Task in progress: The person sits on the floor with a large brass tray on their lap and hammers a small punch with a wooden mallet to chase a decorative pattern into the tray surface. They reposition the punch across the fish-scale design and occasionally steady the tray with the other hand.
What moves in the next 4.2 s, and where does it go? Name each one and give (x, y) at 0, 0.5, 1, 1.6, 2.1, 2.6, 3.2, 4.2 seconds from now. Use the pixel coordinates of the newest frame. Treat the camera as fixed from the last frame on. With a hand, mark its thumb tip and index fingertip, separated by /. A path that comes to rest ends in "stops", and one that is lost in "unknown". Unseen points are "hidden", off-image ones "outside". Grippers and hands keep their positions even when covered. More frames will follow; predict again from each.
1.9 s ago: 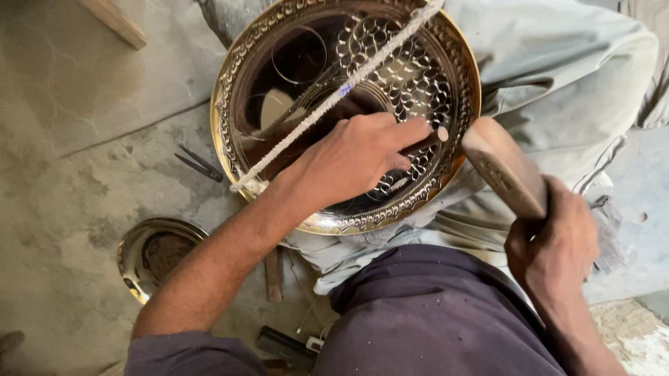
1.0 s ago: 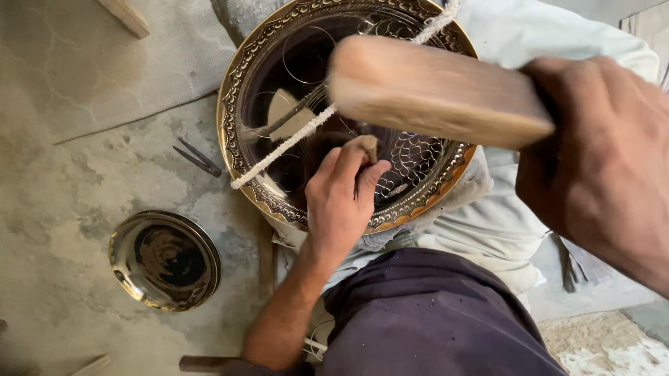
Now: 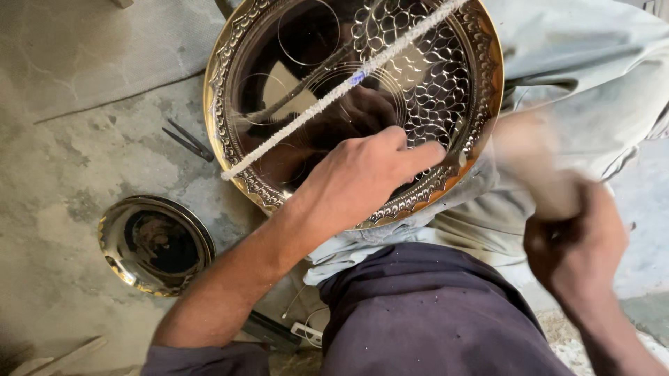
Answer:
wooden bar mallet: (546, 180) (531, 204) (613, 158) (470, 122) (409, 110) (525, 144) (528, 191) (460, 117)
small chasing punch: (443, 160) (447, 159) (438, 147) (356, 165) (374, 159) (393, 153) (436, 162) (359, 166)
left hand: (411, 166)/(434, 155) (412, 164)/(432, 153) (407, 157)/(429, 140) (379, 158)/(361, 153) (369, 167)/(353, 164) (394, 169)/(406, 142) (396, 167)/(431, 158) (378, 162)/(359, 161)
right hand: (544, 202)/(581, 187) (522, 224)/(547, 206) (550, 196)/(598, 152) (555, 132)/(519, 72) (535, 137)/(479, 63) (574, 168)/(575, 116) (535, 206)/(551, 178) (538, 126)/(501, 70)

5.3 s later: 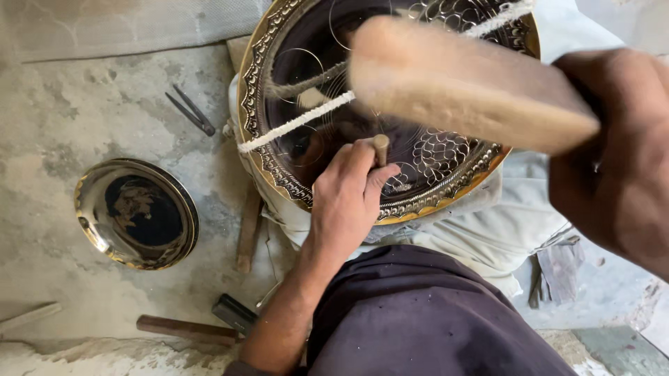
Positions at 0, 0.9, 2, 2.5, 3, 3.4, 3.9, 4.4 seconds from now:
wooden bar mallet: (502, 96) (558, 198) (484, 111) (442, 127) (416, 130) (412, 146) (490, 88) (523, 193)
small chasing punch: (380, 153) (346, 146) (370, 156) hidden hidden hidden (378, 157) (436, 162)
left hand: (396, 165)/(381, 146) (365, 158)/(355, 128) (383, 158)/(368, 152) (366, 178)/(354, 180) (366, 175)/(356, 181) (366, 177)/(358, 172) (391, 166)/(377, 153) (416, 172)/(443, 165)
right hand: (572, 141)/(537, 83) (512, 230)/(540, 213) (531, 108)/(495, 70) (452, 130)/(414, 82) (446, 120)/(408, 67) (450, 121)/(399, 81) (564, 107)/(532, 62) (545, 215)/(554, 176)

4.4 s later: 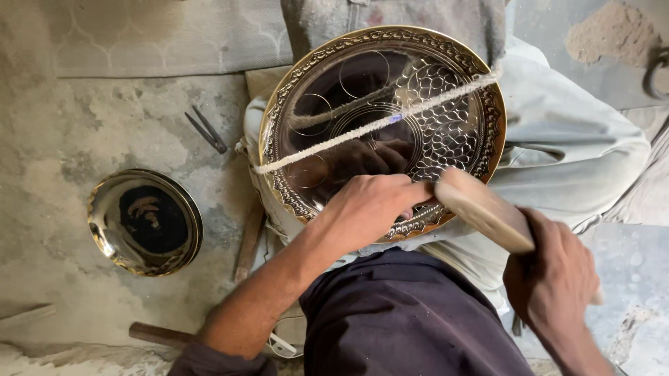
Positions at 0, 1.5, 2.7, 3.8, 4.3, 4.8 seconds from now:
wooden bar mallet: (504, 223) (437, 160) (572, 192) (529, 197) (542, 195) (536, 157)
small chasing punch: (426, 191) hidden (324, 215) (323, 206) (319, 206) (344, 191)
left hand: (409, 199)/(432, 195) (371, 191)/(361, 181) (346, 215)/(335, 213) (342, 211)/(328, 201) (344, 209)/(330, 198) (365, 188)/(352, 189)
right hand: (523, 245)/(531, 210) (489, 162)/(458, 114) (530, 204)/(542, 195) (507, 199)/(511, 184) (516, 203)/(517, 190) (512, 186)/(543, 153)

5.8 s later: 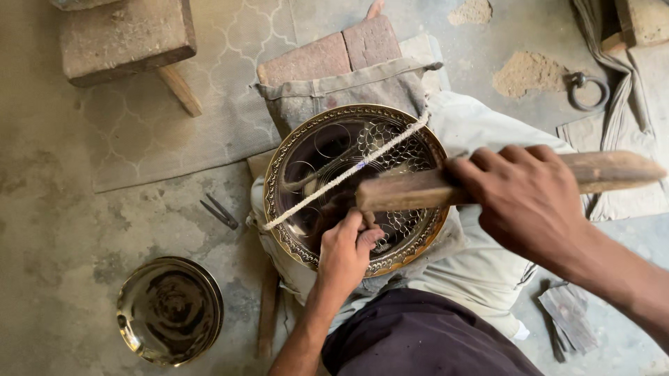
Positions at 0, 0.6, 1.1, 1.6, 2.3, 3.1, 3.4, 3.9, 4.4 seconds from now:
wooden bar mallet: (450, 186) (490, 261) (495, 261) (489, 264) (463, 202) (474, 206) (518, 228) (560, 229) (469, 211)
small chasing punch: (369, 219) (410, 229) (420, 235) (418, 238) (352, 238) (390, 227) (418, 228) (422, 223) (397, 225)
left hand: (382, 225)/(370, 221) (393, 239)/(408, 234) (406, 248)/(418, 229) (399, 246)/(413, 236) (368, 236)/(358, 241) (397, 236)/(390, 215) (407, 244)/(413, 226) (403, 235)/(420, 221) (398, 237)/(397, 221)
right hand: (486, 185)/(453, 158) (509, 283)/(510, 246) (514, 285)/(516, 247) (495, 275)/(507, 244) (508, 212)/(477, 175) (515, 206)/(485, 174) (529, 264)/(512, 223) (534, 266)/(549, 234) (516, 227)/(497, 184)

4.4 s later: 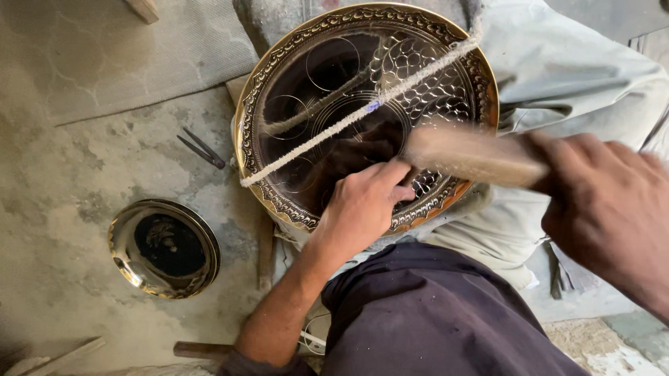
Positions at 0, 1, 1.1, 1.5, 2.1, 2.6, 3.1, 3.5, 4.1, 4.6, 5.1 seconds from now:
wooden bar mallet: (502, 160) (408, 139) (425, 140) (535, 150) (546, 217) (591, 189) (488, 139) (450, 149) (388, 175) (509, 99) (547, 174)
small chasing punch: (409, 174) (370, 186) (377, 184) (419, 171) (443, 182) (447, 178) (400, 172) (363, 189) (382, 176) (398, 164) (433, 175)
left hand: (409, 187)/(409, 169) (386, 185)/(375, 187) (394, 183)/(381, 178) (415, 187)/(414, 169) (417, 189)/(443, 178) (417, 184)/(443, 175) (411, 181)/(398, 168) (384, 183)/(370, 186) (388, 190)/(377, 196) (409, 175)/(399, 164) (430, 186)/(437, 162)
right hand: (559, 182)/(548, 128) (469, 138)/(448, 105) (500, 132)/(467, 97) (572, 165)/(557, 133) (545, 239)/(566, 206) (549, 226)/(573, 187) (554, 165)/(540, 108) (523, 142)/(479, 96) (445, 158)/(411, 106) (561, 135)/(538, 91) (594, 196)/(585, 150)

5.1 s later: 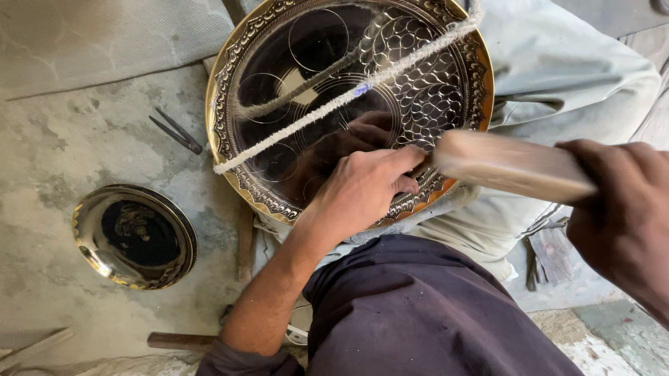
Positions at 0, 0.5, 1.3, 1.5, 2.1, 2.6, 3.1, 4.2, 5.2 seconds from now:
wooden bar mallet: (533, 170) (551, 173) (505, 138) (482, 125) (412, 144) (378, 133) (398, 137) (563, 152) (489, 128)
small chasing punch: (420, 168) (406, 151) (399, 161) (384, 165) (354, 190) (351, 187) hidden (398, 137) (384, 160)
left hand: (416, 180)/(424, 154) (410, 168)/(408, 143) (408, 172)/(408, 152) (394, 168)/(386, 162) (376, 177)/(364, 173) (374, 182)/(363, 184) (384, 174)/(373, 176) (408, 146)/(406, 125) (391, 166)/(386, 143)
right hand: (577, 194)/(572, 147) (577, 195)/(584, 154) (564, 152)/(554, 101) (547, 134)/(517, 81) (466, 129)/(418, 80) (443, 122)/(386, 69) (506, 135)/(444, 69) (608, 170)/(598, 120) (560, 141)/(526, 85)

